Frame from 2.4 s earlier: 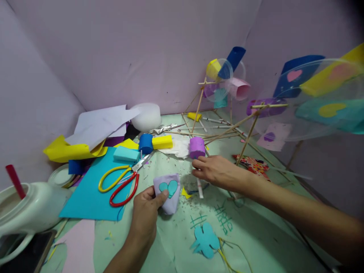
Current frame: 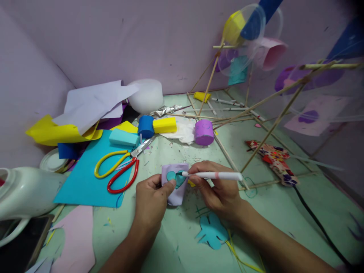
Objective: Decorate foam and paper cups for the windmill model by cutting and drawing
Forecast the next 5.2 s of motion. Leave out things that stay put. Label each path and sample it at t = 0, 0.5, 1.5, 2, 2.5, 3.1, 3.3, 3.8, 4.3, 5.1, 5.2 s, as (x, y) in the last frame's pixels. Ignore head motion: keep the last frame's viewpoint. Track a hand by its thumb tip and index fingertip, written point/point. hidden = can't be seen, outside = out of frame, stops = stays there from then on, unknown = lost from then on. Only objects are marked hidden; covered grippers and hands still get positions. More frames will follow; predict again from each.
white marker with green tip: (210, 175) (212, 173) (216, 175) (216, 175) (219, 174) (216, 173) (215, 173) (217, 173) (216, 173) (213, 180) (212, 182)
left hand: (180, 179)/(176, 183) (179, 179)/(176, 181) (178, 177)/(173, 175) stops
right hand: (192, 176)/(188, 178) (195, 173)/(190, 173) (199, 173)/(194, 175) (199, 173)/(194, 175) (200, 172)/(197, 172) (200, 172)/(196, 173) (199, 173)/(195, 173) (200, 172)/(196, 172) (199, 173)/(196, 175) (197, 181)/(193, 183) (195, 184)/(192, 186)

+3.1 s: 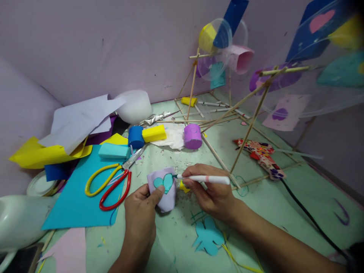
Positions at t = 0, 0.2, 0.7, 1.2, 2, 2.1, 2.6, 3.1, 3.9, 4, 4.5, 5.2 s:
lavender paper cup: (163, 190) (163, 189) (163, 190) (162, 190) (163, 190) (163, 190) (164, 190) (164, 191) (166, 192) (166, 192) (170, 196) (175, 203)
teal heart cutout: (164, 183) (164, 182) (164, 183) (164, 182) (164, 183) (164, 183) (164, 183) (165, 185) (167, 187) (167, 186) (172, 190) (176, 198)
white marker with green tip: (202, 179) (201, 179) (202, 178) (202, 179) (199, 186) (198, 189) (196, 195) (201, 181) (197, 182) (197, 182) (209, 168) (192, 180)
left hand: (168, 186)/(164, 183) (168, 186)/(164, 182) (168, 186)/(164, 183) (169, 185)/(164, 182) (168, 184)/(165, 183) (168, 184)/(164, 184) (168, 186)/(164, 187) (169, 186)/(166, 185) (170, 187)/(167, 190) (170, 187)/(167, 190) (171, 190)/(171, 191) (176, 193)/(174, 191)
right hand: (187, 180)/(182, 181) (186, 181)/(182, 181) (187, 179)/(182, 180) (186, 181)/(183, 183) (184, 189)/(181, 192) (183, 192)/(179, 195) (179, 198)/(175, 200) (185, 184)/(181, 183) (181, 185)/(176, 184) (181, 185)/(176, 184) (188, 172)/(188, 160) (175, 191)/(181, 179)

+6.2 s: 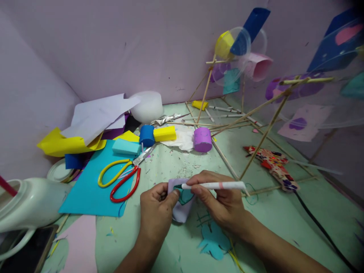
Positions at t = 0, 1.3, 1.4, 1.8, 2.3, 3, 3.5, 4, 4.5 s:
white marker with green tip: (211, 186) (214, 180) (214, 180) (214, 180) (221, 176) (204, 181) (232, 184) (210, 195) (209, 195)
left hand: (182, 190)/(182, 189) (181, 187)/(179, 185) (181, 187)/(179, 185) (181, 188)/(179, 186) (181, 187)/(179, 187) (184, 190)/(184, 192) (181, 191)/(183, 194) stops
right hand: (194, 187)/(186, 187) (197, 180)/(192, 183) (197, 180)/(192, 183) (197, 180)/(192, 184) (203, 173)/(200, 161) (185, 186)/(192, 177) (211, 184)/(200, 178) (193, 194)/(182, 194) (192, 193)/(182, 192)

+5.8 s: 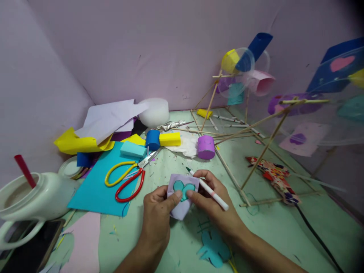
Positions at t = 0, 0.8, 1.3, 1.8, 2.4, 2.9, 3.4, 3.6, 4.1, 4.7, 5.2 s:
lavender paper cup: (183, 196) (184, 204) (184, 206) (183, 207) (183, 207) (183, 208) (183, 207) (183, 207) (184, 206) (190, 210) (186, 205)
teal heart cutout: (184, 190) (185, 199) (186, 199) (186, 199) (186, 199) (186, 201) (186, 201) (186, 202) (186, 201) (188, 203) (186, 200)
white marker with green tip: (207, 188) (247, 191) (216, 219) (215, 221) (215, 221) (220, 220) (224, 218) (239, 214) (243, 199) (219, 188) (246, 179)
left hand: (184, 191)/(183, 190) (184, 195)/(182, 195) (184, 197)/(182, 200) (184, 197)/(180, 201) (181, 197)/(180, 200) (183, 197)/(182, 199) (184, 197)/(183, 200) (182, 198)/(182, 200) (184, 195)/(183, 197) (191, 198)/(187, 199) (189, 195)/(184, 196)
right hand: (188, 193)/(194, 177) (232, 182)/(213, 181) (192, 215)/(184, 220) (192, 215)/(185, 219) (193, 214)/(186, 220) (195, 215)/(191, 223) (199, 213)/(197, 224) (210, 205)/(204, 214) (216, 188)/(210, 185) (198, 189)/(201, 182) (227, 174)/(218, 185)

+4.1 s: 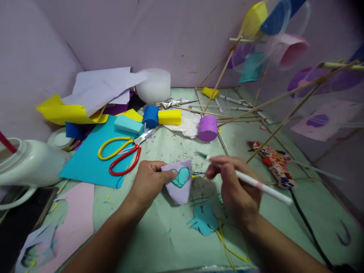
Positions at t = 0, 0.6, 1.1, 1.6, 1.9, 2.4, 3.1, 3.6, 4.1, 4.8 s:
lavender paper cup: (179, 182) (185, 185) (181, 181) (181, 182) (182, 182) (182, 183) (180, 176) (179, 175) (185, 162) (189, 173)
teal heart cutout: (181, 177) (183, 179) (181, 176) (181, 176) (181, 177) (182, 178) (180, 171) (163, 154) (175, 138) (175, 138)
white marker with green tip: (245, 177) (218, 166) (251, 157) (229, 169) (228, 168) (231, 166) (220, 163) (211, 171) (222, 167) (230, 172)
left hand: (179, 172)/(179, 174) (187, 175)/(183, 176) (185, 172)/(180, 173) (185, 172)/(181, 173) (186, 173)/(181, 174) (186, 172)/(181, 174) (183, 168)/(178, 169) (158, 149)/(154, 151) (191, 173)/(183, 157) (189, 191)/(189, 180)
right hand: (216, 166)/(209, 163) (196, 166)/(199, 160) (231, 151)/(218, 163) (206, 168)/(201, 176) (205, 169)/(200, 177) (209, 163)/(203, 170) (201, 166)/(201, 152) (190, 179)/(193, 163) (197, 168)/(202, 155) (208, 167)/(211, 159)

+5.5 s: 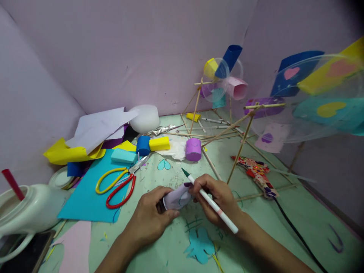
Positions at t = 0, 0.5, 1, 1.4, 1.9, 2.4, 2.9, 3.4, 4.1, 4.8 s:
lavender paper cup: (177, 198) (178, 196) (178, 194) (181, 195) (182, 202) (152, 178) (147, 177) (157, 182) (166, 191) (170, 199)
white marker with green tip: (210, 201) (210, 203) (212, 200) (207, 198) (206, 203) (221, 192) (210, 235) (220, 221) (177, 178) (179, 181)
teal butterfly cutout: (200, 245) (200, 245) (200, 245) (200, 245) (200, 245) (200, 245) (200, 243) (192, 231) (168, 195) (172, 200)
left hand: (175, 212)/(178, 197) (175, 211)/(176, 195) (180, 210)/(179, 195) (183, 212)/(182, 191) (186, 217)/(185, 194) (164, 188)/(158, 179) (157, 185)/(152, 179) (166, 192)/(161, 184) (177, 206)/(173, 188) (174, 212)/(175, 187)
right hand: (194, 192)/(195, 196) (189, 199)/(194, 197) (190, 203)/(196, 194) (190, 194)/(195, 191) (192, 202)/(195, 203) (199, 197)/(203, 192) (217, 241)/(199, 231) (202, 229)/(199, 222) (173, 182)/(171, 181) (174, 187)/(172, 188)

